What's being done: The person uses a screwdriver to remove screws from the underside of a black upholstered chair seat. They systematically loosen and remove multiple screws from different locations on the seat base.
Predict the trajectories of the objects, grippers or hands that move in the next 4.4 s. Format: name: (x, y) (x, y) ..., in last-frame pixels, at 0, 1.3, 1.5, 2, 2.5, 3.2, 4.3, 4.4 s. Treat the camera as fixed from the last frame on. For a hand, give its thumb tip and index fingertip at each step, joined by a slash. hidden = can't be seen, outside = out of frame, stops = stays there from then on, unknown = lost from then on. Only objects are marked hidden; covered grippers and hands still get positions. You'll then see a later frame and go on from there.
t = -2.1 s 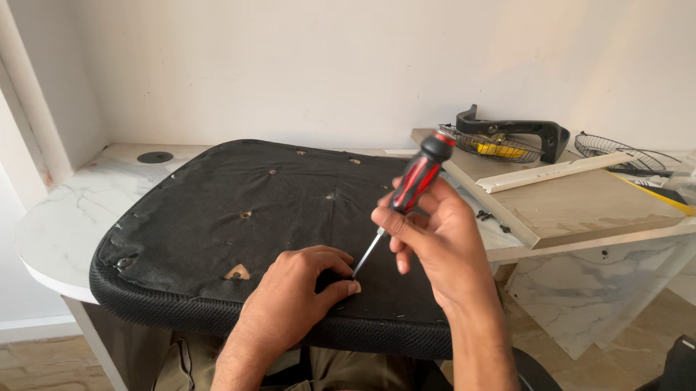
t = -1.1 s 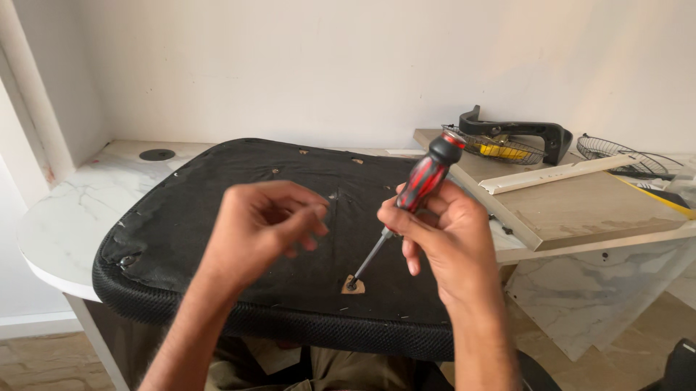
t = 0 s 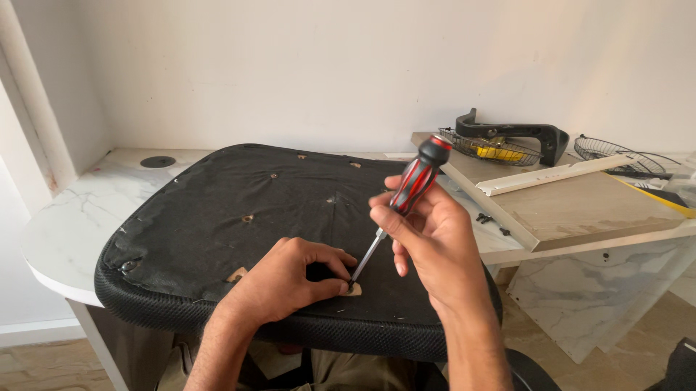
right hand: (382, 212)/(390, 189) (383, 222)/(390, 188) (369, 226)/(381, 203) (383, 218)/(387, 186) (383, 212)/(395, 195) (385, 213)/(393, 193) (392, 218)/(391, 188) (388, 217)/(381, 194)

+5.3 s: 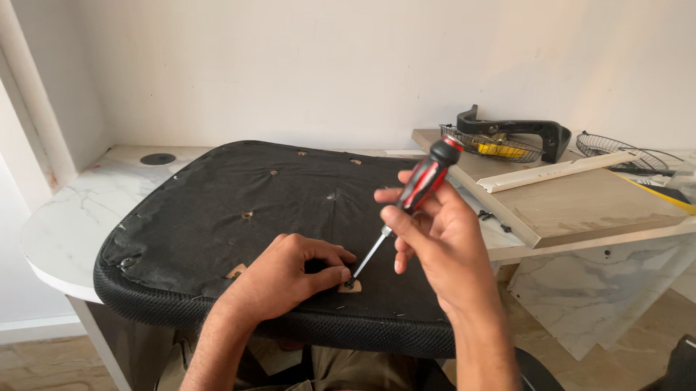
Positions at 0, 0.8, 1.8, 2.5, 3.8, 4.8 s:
red and black screwdriver: (409, 201) (406, 200) (426, 199) (536, 183) (495, 222) (506, 188)
black upholstered chair seat: (298, 231) (298, 231) (310, 233) (326, 232) stops
small black screw: (350, 283) (347, 284) (383, 278) stops
left hand: (343, 274)/(346, 271) (341, 271)/(348, 259) (270, 342)/(283, 277) (376, 290)/(354, 260) (348, 272)/(333, 247) (226, 236)/(218, 228)
right hand: (392, 211)/(401, 180) (385, 223)/(388, 196) (408, 197)/(408, 191) (505, 188)/(513, 188) (495, 228)/(495, 224) (483, 192)/(482, 184)

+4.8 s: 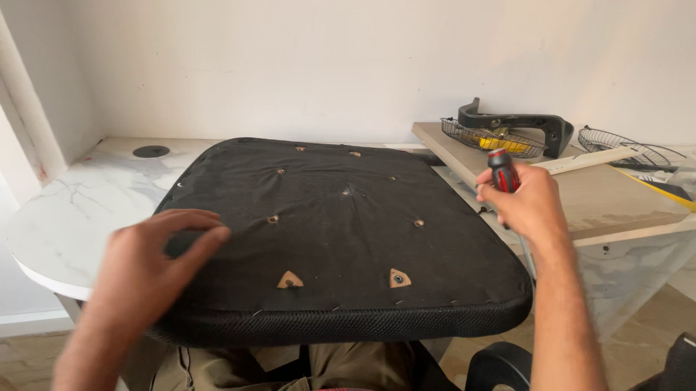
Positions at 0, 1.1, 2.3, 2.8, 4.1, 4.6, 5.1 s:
red and black screwdriver: (506, 185) (409, 240) (348, 192) (325, 202) (373, 153) (442, 173) (415, 198)
black upholstered chair seat: (326, 230) (361, 234) (356, 238) stops
small black screw: (481, 207) (368, 263) (326, 214) hidden (319, 220) hidden hidden
left hand: (222, 235)/(214, 227) (270, 255)/(264, 254) (300, 237)/(311, 221) (298, 235)/(302, 223) (307, 233)/(304, 224) (308, 230)/(291, 240) (312, 225)/(299, 240)
right hand: (482, 188)/(481, 181) (375, 258)/(381, 253) (331, 210)/(334, 197) (305, 223)/(319, 210) (365, 134)/(368, 127) (427, 181)/(435, 183) (406, 210)/(412, 210)

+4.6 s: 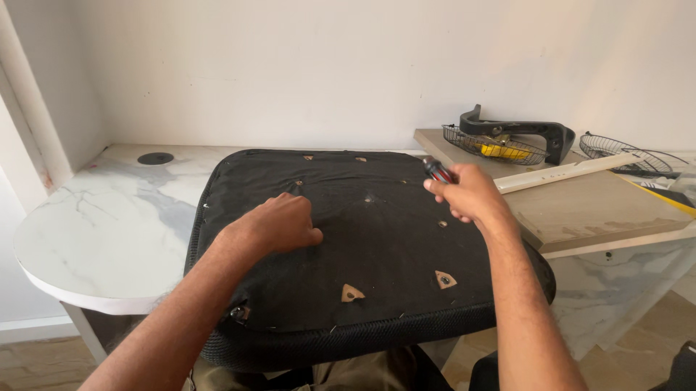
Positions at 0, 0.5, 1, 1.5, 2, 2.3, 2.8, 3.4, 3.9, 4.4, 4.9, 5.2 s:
red and black screwdriver: (444, 177) (417, 202) (418, 202) (421, 190) (430, 184) (453, 194) (480, 205) (466, 227) (494, 190) (453, 166) stops
black upholstered chair seat: (357, 245) (357, 245) (357, 245) (357, 245) (357, 245) (357, 245) (357, 245) (313, 247) (289, 248) stops
left hand: (310, 234)/(292, 244) (313, 230)/(300, 244) (321, 233)/(307, 235) (315, 227)/(309, 235) (345, 216)/(347, 216) (359, 225)/(363, 226) (346, 232)/(354, 223) (379, 232)/(373, 222) (394, 242)/(393, 230) (395, 242)/(393, 222) (392, 242)/(396, 232) (392, 243)/(396, 232)
right hand: (428, 185)/(437, 187) (407, 213)/(414, 214) (406, 214)/(412, 212) (412, 204)/(411, 183) (409, 190)/(417, 170) (441, 205)/(454, 193) (467, 216)/(480, 208) (456, 242)/(465, 234) (481, 175)/(473, 177) (451, 150)/(452, 144) (455, 149)/(453, 148) (458, 150)/(456, 151)

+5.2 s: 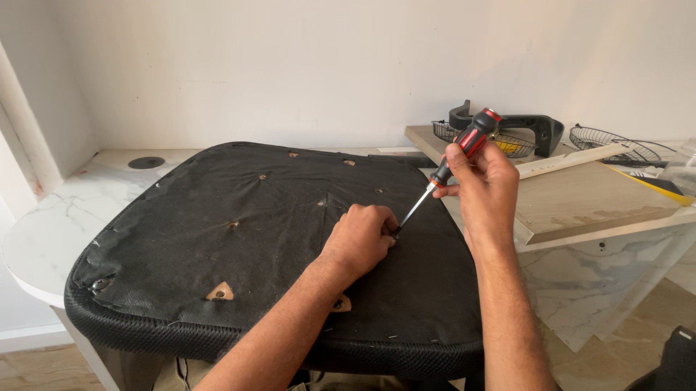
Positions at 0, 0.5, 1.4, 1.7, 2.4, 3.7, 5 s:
red and black screwdriver: (451, 164) (455, 166) (455, 169) (456, 169) (449, 167) (431, 163) (442, 169)
left hand: (389, 241)/(393, 230) (387, 239)/(390, 230) (388, 241)/(389, 231) (389, 241)/(390, 231) (389, 245)/(390, 235) (388, 241)/(382, 232) (377, 234)/(377, 218)
right hand: (452, 145)/(450, 147) (456, 149)/(454, 152) (456, 148)/(457, 150) (457, 150)/(458, 154) (440, 163)/(458, 149) (427, 163)/(422, 143) (439, 162)/(438, 147)

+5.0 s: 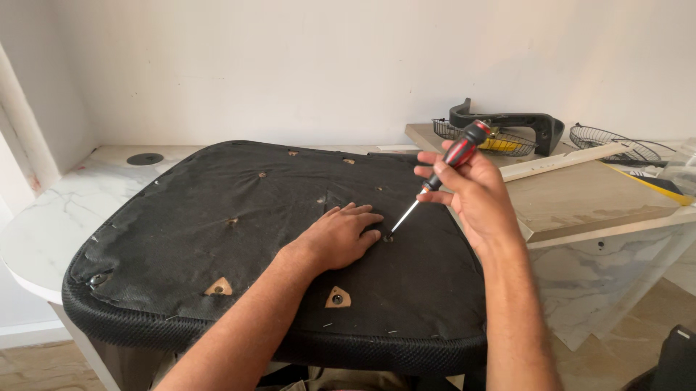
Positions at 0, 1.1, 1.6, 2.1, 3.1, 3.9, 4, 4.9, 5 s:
left hand: (378, 233)/(377, 216) (376, 235)/(375, 217) (382, 239)/(374, 219) (381, 239)/(373, 219) (383, 240)/(375, 219) (382, 239)/(374, 219) (382, 239)/(375, 219) (353, 221)/(324, 216) (352, 222)/(325, 219)
right hand: (440, 161)/(439, 146) (433, 167)/(427, 148) (432, 170)/(434, 160) (434, 174)/(435, 148) (437, 178)/(436, 154) (429, 177)/(434, 159) (437, 173)/(439, 154) (432, 178)/(431, 159) (431, 177)/(439, 167)

